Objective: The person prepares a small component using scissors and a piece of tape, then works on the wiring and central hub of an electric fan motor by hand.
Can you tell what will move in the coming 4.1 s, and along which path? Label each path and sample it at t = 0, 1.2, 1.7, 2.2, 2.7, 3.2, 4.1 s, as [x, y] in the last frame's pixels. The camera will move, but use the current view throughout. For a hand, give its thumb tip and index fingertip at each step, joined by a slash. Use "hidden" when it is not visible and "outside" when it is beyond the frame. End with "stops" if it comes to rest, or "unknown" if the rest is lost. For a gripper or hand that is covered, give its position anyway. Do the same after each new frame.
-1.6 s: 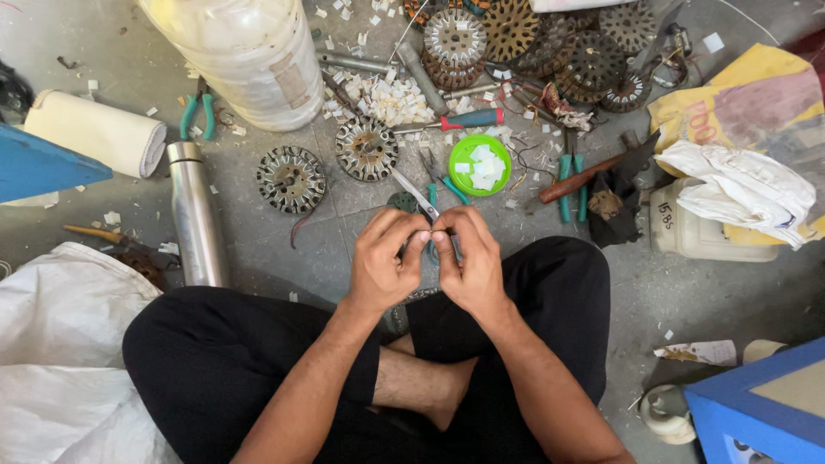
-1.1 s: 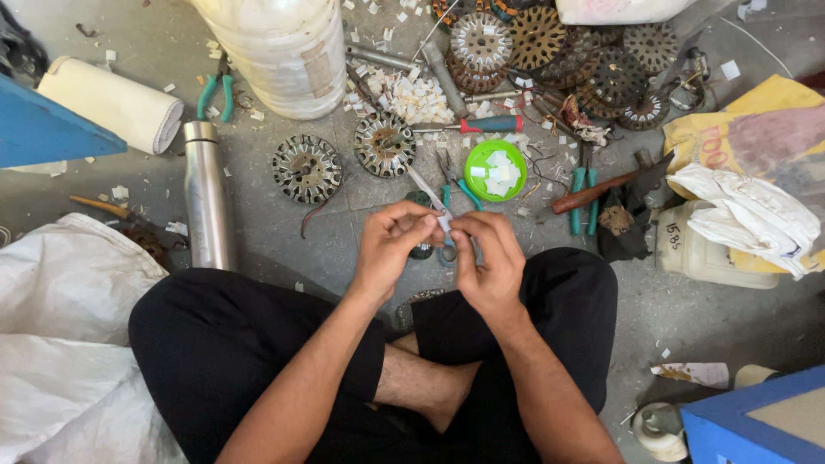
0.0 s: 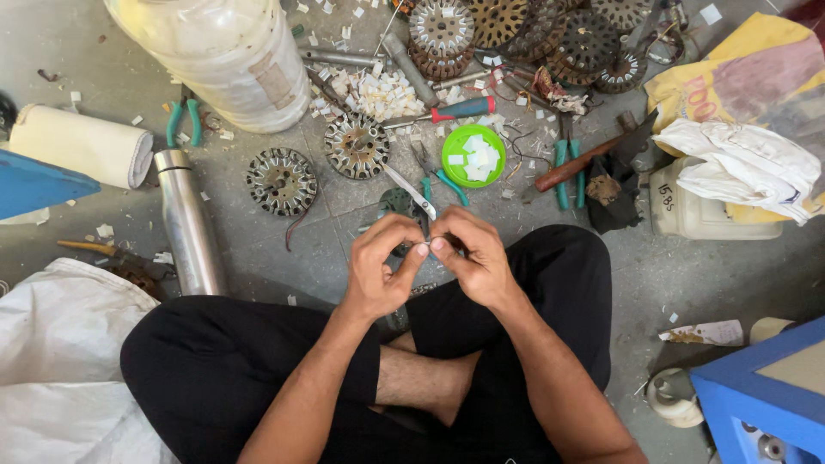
dark fan stator with shaft: [400, 217] [409, 230] [407, 225] [408, 226] [409, 227] [413, 226] hidden
small white insulation paper piece: [428, 242] [410, 210] [408, 217] [405, 224] hidden hidden hidden
left hand: [424, 245]/[419, 239] [401, 194]/[394, 206] [395, 218]/[389, 215] [397, 218]/[389, 214] [401, 217]/[385, 219] [401, 210]/[382, 200] [413, 214]/[413, 203]
right hand: [433, 242]/[437, 240] [416, 216]/[417, 201] [406, 226]/[404, 218] [412, 226]/[414, 221] [428, 216]/[428, 207] [474, 170]/[474, 156] [420, 225]/[421, 212]

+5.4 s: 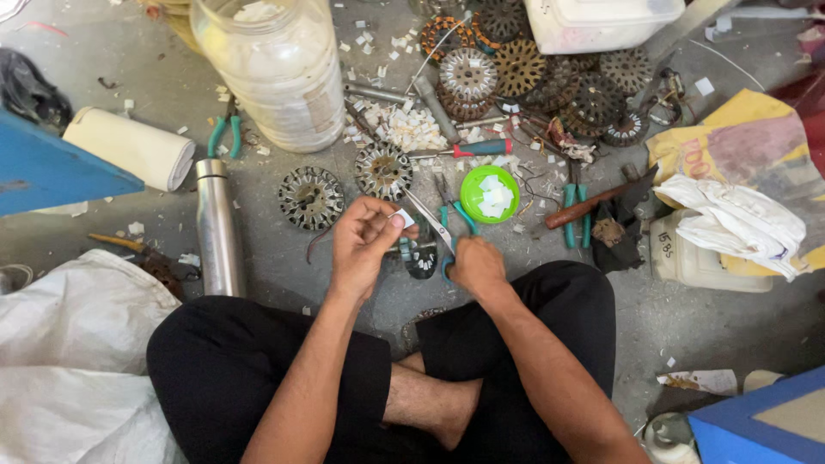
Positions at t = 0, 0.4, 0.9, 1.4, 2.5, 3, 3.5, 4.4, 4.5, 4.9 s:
blue-handled scissors: [445, 235] [419, 246] [368, 304] [370, 298] [380, 295] [395, 282] [383, 292] [380, 299] stops
small white insulation paper piece: [405, 219] [354, 213] [327, 219] [331, 218] [328, 221] [344, 227] [348, 223] [333, 227] stops
left hand: [400, 218]/[395, 216] [357, 217]/[354, 197] [329, 225]/[323, 209] [333, 222]/[327, 208] [330, 225]/[325, 211] [350, 229]/[349, 207] [348, 222]/[345, 209] [330, 229]/[328, 220] stops
right hand: [454, 267]/[462, 252] [442, 287]/[432, 267] [405, 352]/[401, 328] [408, 347]/[405, 327] [417, 345]/[416, 327] [433, 325]/[422, 306] [419, 343]/[415, 318] [418, 352]/[415, 331] stops

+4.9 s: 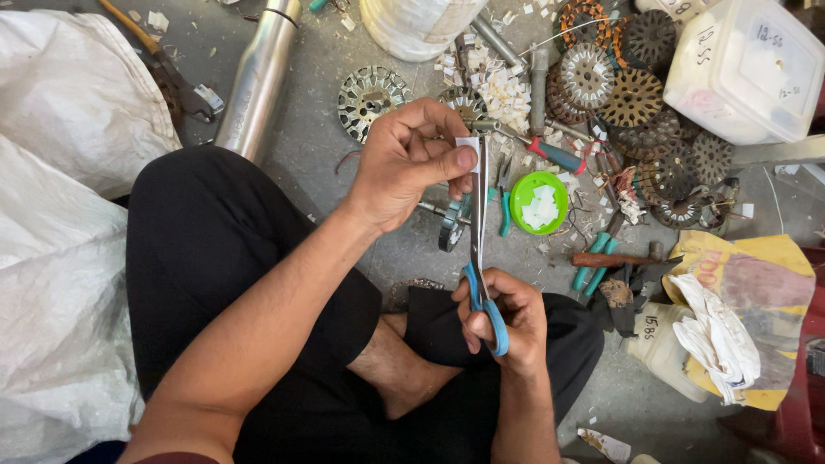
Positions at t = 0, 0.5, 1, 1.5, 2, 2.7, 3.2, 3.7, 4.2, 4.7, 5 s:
blue-handled scissors: [477, 253] [478, 253] [479, 255] [478, 253] [479, 254] [478, 257] [477, 258] [489, 248] [427, 264] [405, 256] [405, 256]
small white insulation paper piece: [468, 153] [468, 153] [467, 154] [464, 153] [465, 153] [465, 156] [462, 157] [461, 159] [497, 200] [506, 224] [504, 221]
left hand: [467, 155]/[462, 143] [467, 155]/[463, 142] [466, 157]/[462, 142] [464, 154]/[460, 141] [464, 155]/[460, 142] [464, 157]/[460, 143] [460, 159]/[457, 145] [462, 163]/[473, 136] [492, 196]/[500, 185] [501, 218]/[507, 208] [502, 220]/[507, 211]
right hand: [474, 318]/[461, 295] [476, 320]/[461, 296] [479, 324]/[464, 299] [475, 324]/[464, 300] [478, 324]/[465, 302] [482, 326]/[467, 307] [492, 327]/[466, 307] [462, 282]/[476, 271] [448, 286]/[444, 274] [513, 223]/[518, 218] [505, 224]/[507, 225]

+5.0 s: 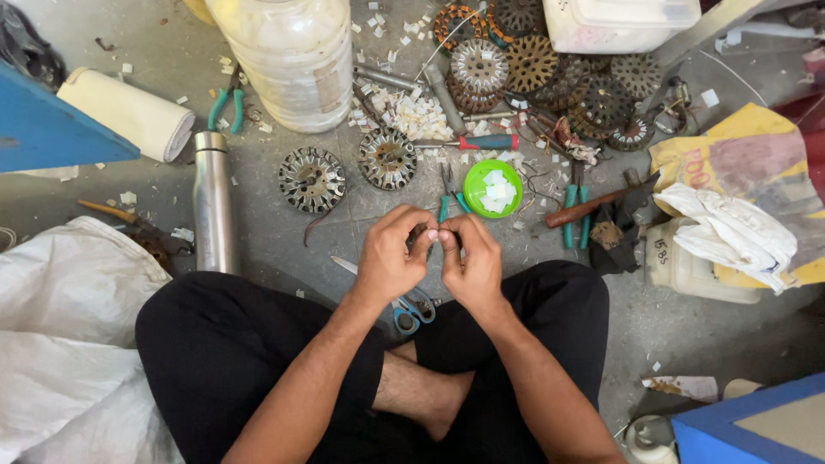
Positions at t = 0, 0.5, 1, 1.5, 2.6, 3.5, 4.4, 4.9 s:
small white insulation paper piece: [438, 231] [443, 230] [448, 233] [438, 235] [443, 241] [426, 241] [416, 241] hidden
left hand: [433, 231]/[431, 223] [435, 229]/[431, 223] [442, 239]/[440, 228] [435, 232]/[433, 227] [436, 244]/[433, 240] [411, 234]/[399, 234] [412, 223]/[399, 226] [412, 234]/[395, 227]
right hand: [445, 232]/[447, 231] [444, 244]/[453, 225] [453, 236]/[455, 228] [445, 241]/[448, 232] [446, 243]/[450, 240] [431, 248]/[434, 234] [421, 244]/[422, 239] [418, 244]/[417, 240]

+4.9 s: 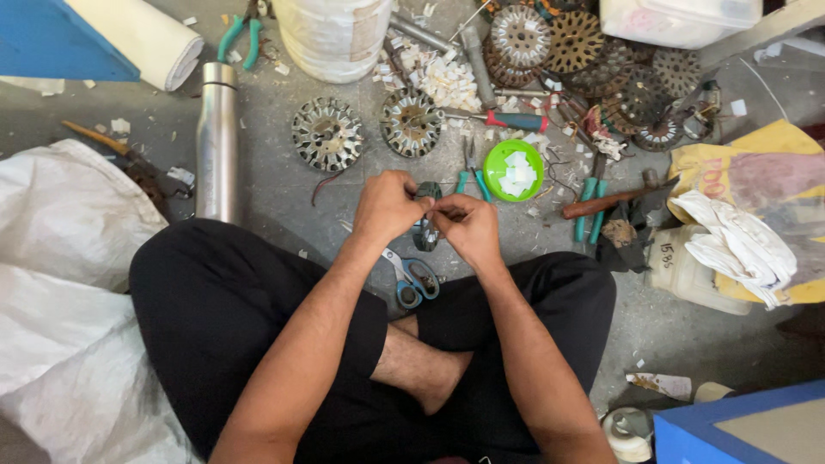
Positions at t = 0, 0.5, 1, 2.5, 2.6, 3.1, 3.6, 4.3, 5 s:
blue-handled scissors: [391, 256] [391, 256] [391, 256] [400, 261] [399, 259] [434, 236] [440, 253] stops
small white insulation paper piece: hidden [515, 173] [477, 180] [424, 163] [419, 159] [370, 162] [374, 178] stops
left hand: [430, 202]/[412, 192] [433, 202]/[414, 172] [456, 189]/[452, 171] [418, 167]/[411, 161] [411, 162]/[402, 156] [370, 167]/[368, 142] [374, 186]/[372, 167] stops
right hand: [432, 213]/[432, 209] [501, 186]/[513, 180] [479, 187]/[479, 172] [429, 296]/[437, 280] [424, 296]/[425, 276] [427, 299]/[427, 277] [431, 337]/[423, 299] [423, 328]/[424, 300] [430, 329]/[431, 303]

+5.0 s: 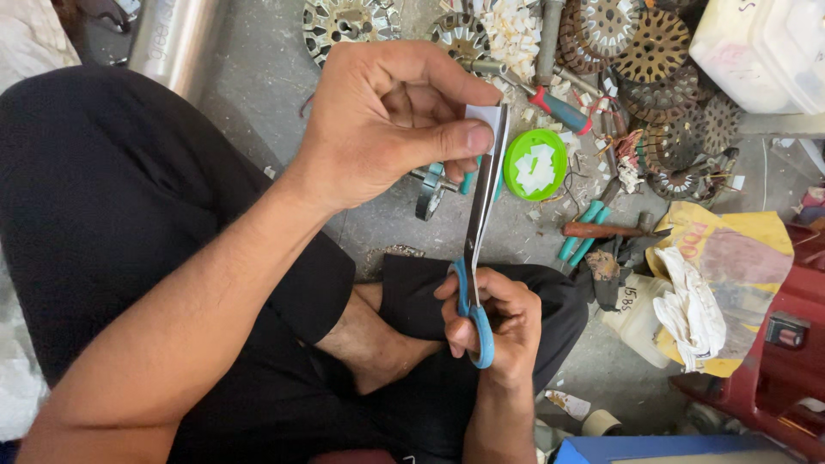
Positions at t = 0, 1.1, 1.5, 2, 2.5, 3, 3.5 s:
blue-handled scissors: [473, 242] [510, 237] [504, 239] [477, 243] stops
left hand: [479, 136]/[487, 106] [488, 134]/[491, 114] [496, 125]/[498, 118] [486, 126]/[499, 93] [483, 125]/[492, 103] [483, 126]/[492, 103] [482, 124]/[487, 114]
right hand: [453, 326]/[446, 289] [500, 319]/[466, 269] [499, 325]/[457, 270] [471, 330]/[447, 283] [465, 323]/[444, 282] [467, 325]/[450, 285] [468, 323]/[453, 290]

